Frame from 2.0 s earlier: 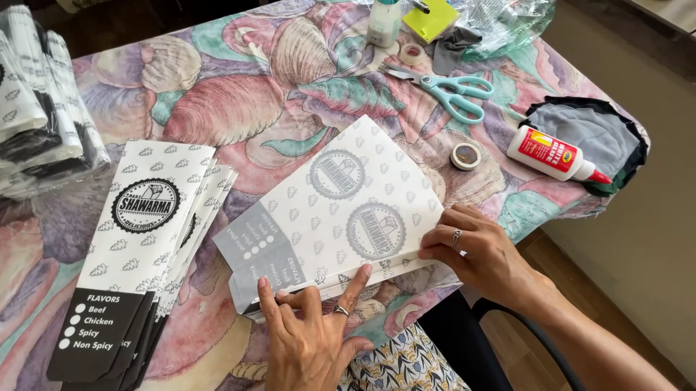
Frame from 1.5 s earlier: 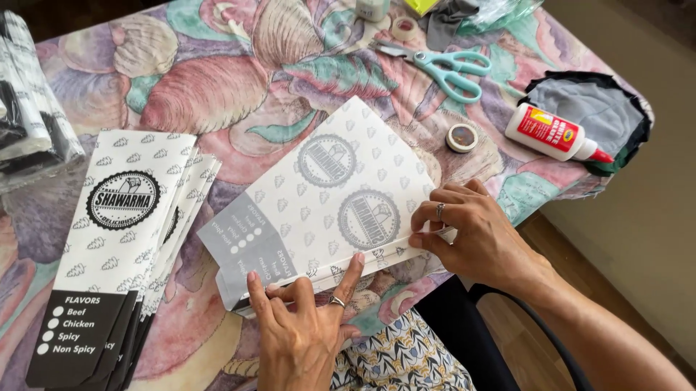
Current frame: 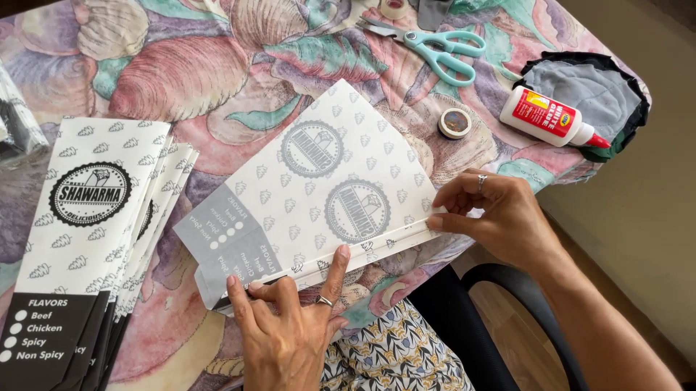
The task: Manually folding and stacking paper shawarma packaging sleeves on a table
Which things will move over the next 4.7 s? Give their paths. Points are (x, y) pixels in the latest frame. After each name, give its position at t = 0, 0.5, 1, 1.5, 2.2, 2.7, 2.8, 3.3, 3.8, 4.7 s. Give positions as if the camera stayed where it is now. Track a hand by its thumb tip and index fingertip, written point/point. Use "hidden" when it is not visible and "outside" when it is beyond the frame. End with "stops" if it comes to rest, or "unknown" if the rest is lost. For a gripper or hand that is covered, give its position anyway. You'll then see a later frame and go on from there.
small round white cap with dark center: (455, 123) (441, 130) (436, 234) (439, 232) (357, 268) (341, 275) (314, 282) (265, 296) (232, 300) (172, 307)
printed paper shawarma sleeve: (311, 201) (313, 203) (301, 205) (302, 211) (297, 211) (299, 212) (295, 212) (291, 212) (303, 209) (307, 205)
left hand: (350, 325)/(347, 250) (351, 320)/(348, 250) (275, 300)/(342, 250) (280, 304)/(342, 254) (287, 305)/(343, 253) (350, 328)/(279, 287) (350, 322)/(280, 283) (352, 308)/(278, 281) (342, 286)/(314, 269) (199, 317)/(160, 309)
right hand: (428, 222)/(436, 212) (436, 142)/(448, 137) (453, 255)/(442, 232) (449, 251)/(442, 229) (371, 284)/(355, 263) (354, 293)/(338, 270) (327, 305)/(313, 279) (281, 286)/(254, 272) (344, 287)/(329, 273) (343, 280)/(331, 268)

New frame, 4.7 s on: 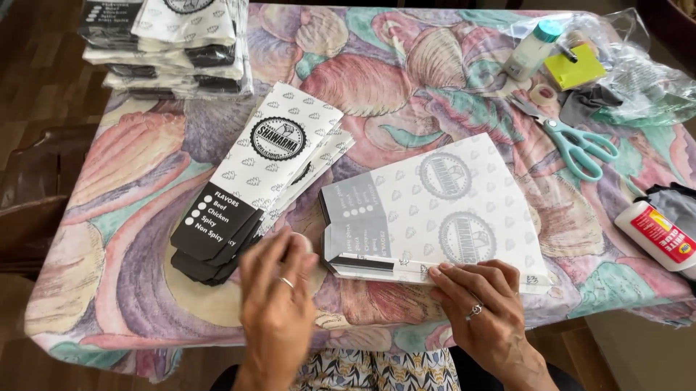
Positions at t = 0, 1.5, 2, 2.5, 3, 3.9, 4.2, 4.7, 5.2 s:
printed paper shawarma sleeve: (432, 214) (435, 213) (436, 211) (442, 203) (435, 213) (443, 231) stops
left hand: (314, 261)/(303, 239) (351, 252)/(359, 243) (418, 309)/(388, 258) (417, 304)/(396, 254) (435, 297)/(401, 238) (437, 311)/(403, 250) (386, 266)/(381, 243) (359, 246)/(368, 236) (349, 250)/(368, 234)
right hand: (434, 287)/(432, 272) (432, 272)/(433, 269) (439, 259)/(441, 263) (439, 245)/(434, 254) (431, 196)/(436, 206) (429, 257)/(422, 252) (428, 258)/(421, 256) (459, 274)/(448, 267) (509, 290)/(497, 277)

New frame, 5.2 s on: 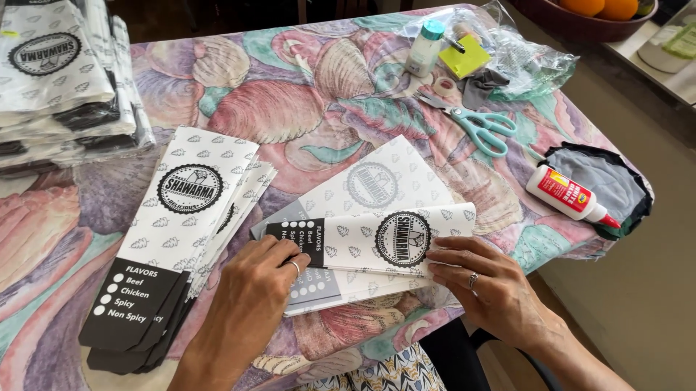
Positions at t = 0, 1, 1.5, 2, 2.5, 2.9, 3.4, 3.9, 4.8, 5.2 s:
small round white cap with dark center: (223, 299) (223, 299) (223, 299) (223, 299) (223, 299) (223, 299) (223, 299) (304, 220) (422, 199) (275, 217)
printed paper shawarma sleeve: (372, 240) (379, 242) (379, 239) (376, 241) (359, 238) (346, 239) (340, 229) (309, 237) (350, 234) (334, 239)
left hand: (289, 279)/(303, 258) (280, 272)/(306, 257) (289, 272)/(309, 257) (296, 266)/(316, 255) (307, 273)/(315, 264) (328, 287)/(334, 262) (374, 329)/(371, 249) (368, 323)/(372, 254) (381, 332)/(379, 258) (375, 335)/(375, 259)
right hand: (439, 279)/(426, 270) (463, 282)/(454, 273) (462, 282)/(456, 272) (458, 287)/(453, 270) (458, 283)/(447, 268) (453, 279)/(433, 264) (343, 266)/(323, 258) (328, 227)/(303, 223) (440, 212)/(421, 200) (295, 232)/(273, 227)

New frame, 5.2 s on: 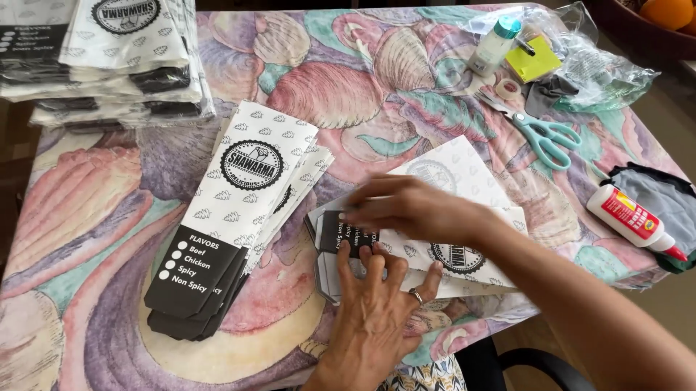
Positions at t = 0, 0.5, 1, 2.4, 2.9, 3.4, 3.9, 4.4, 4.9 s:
small round white cap with dark center: (350, 212) (324, 208) (539, 214) (546, 212) stops
printed paper shawarma sleeve: (426, 245) (422, 242) (435, 240) (242, 197) (249, 203) stops
printed paper shawarma sleeve: (430, 179) (430, 179) (430, 179) (430, 179) (430, 179) (428, 226) (424, 226) (426, 224) (432, 225)
left hand: (423, 341)/(436, 265) (426, 332)/(440, 257) (465, 343)/(441, 261) (254, 266)/(204, 194) (294, 267)/(250, 182) (389, 296)/(382, 284) (380, 300)/(380, 280) (382, 297)/(383, 280) (387, 290)/(385, 283)
right hand: (363, 229)/(342, 220) (339, 226)/(333, 222) (545, 225)/(536, 206) (536, 233)/(549, 193) (523, 264)/(525, 246) (476, 305)/(471, 289) (480, 295)/(468, 284) (482, 295)/(472, 283) (410, 297)/(414, 296)

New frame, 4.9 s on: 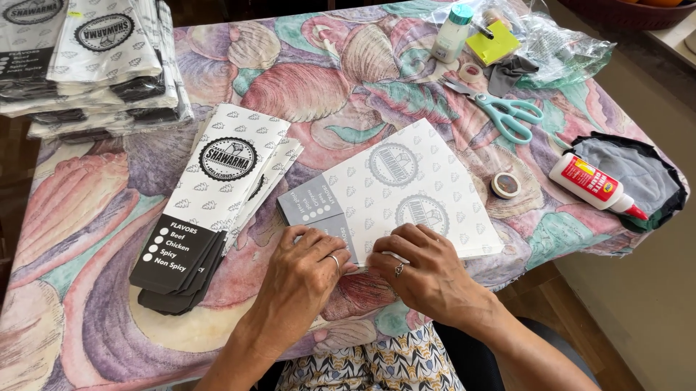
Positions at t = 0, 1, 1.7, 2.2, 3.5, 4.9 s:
left hand: (352, 262)/(350, 256) (341, 262)/(340, 250) (316, 262)/(311, 261) (317, 254)/(303, 265) (348, 282)/(368, 253) (405, 326)/(419, 242)
right hand: (366, 263)/(371, 263) (360, 262)/(360, 259) (361, 250)/(364, 253) (355, 250)/(361, 253) (399, 245)/(402, 246) (437, 244)/(456, 243)

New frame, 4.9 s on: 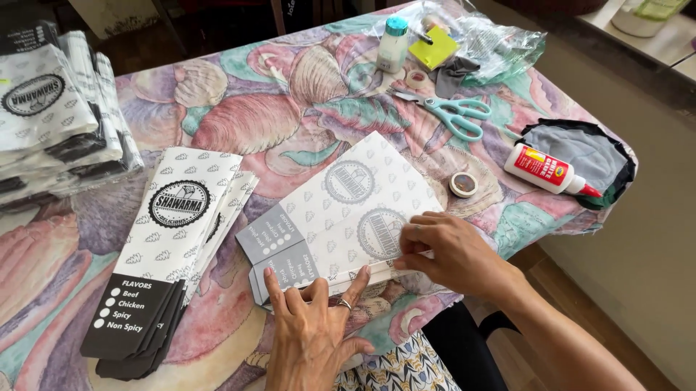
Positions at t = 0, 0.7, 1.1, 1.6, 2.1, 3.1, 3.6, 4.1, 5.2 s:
small round white cap with dark center: (463, 184) (463, 184) (463, 184) (394, 271) (386, 282) (385, 279) (317, 294) hidden hidden
printed paper shawarma sleeve: (344, 219) (343, 224) (343, 229) (339, 230) (340, 232) (337, 234) (337, 235) (335, 233) (341, 225)
left hand: (377, 351)/(372, 266) (374, 354)/(384, 267) (370, 358)/(381, 272) (376, 358)/(378, 270) (370, 353)/(377, 266) (358, 353)/(314, 293) (361, 346)/(314, 286) (344, 303)/(328, 286) (262, 312)/(255, 291)
right hand: (392, 264)/(412, 259) (416, 260)/(431, 254) (455, 254)/(453, 247) (396, 293)/(394, 274) (385, 297)/(382, 282) (386, 299)/(378, 282) (323, 310)/(318, 267) (364, 300)/(350, 286) (366, 277)/(353, 276)

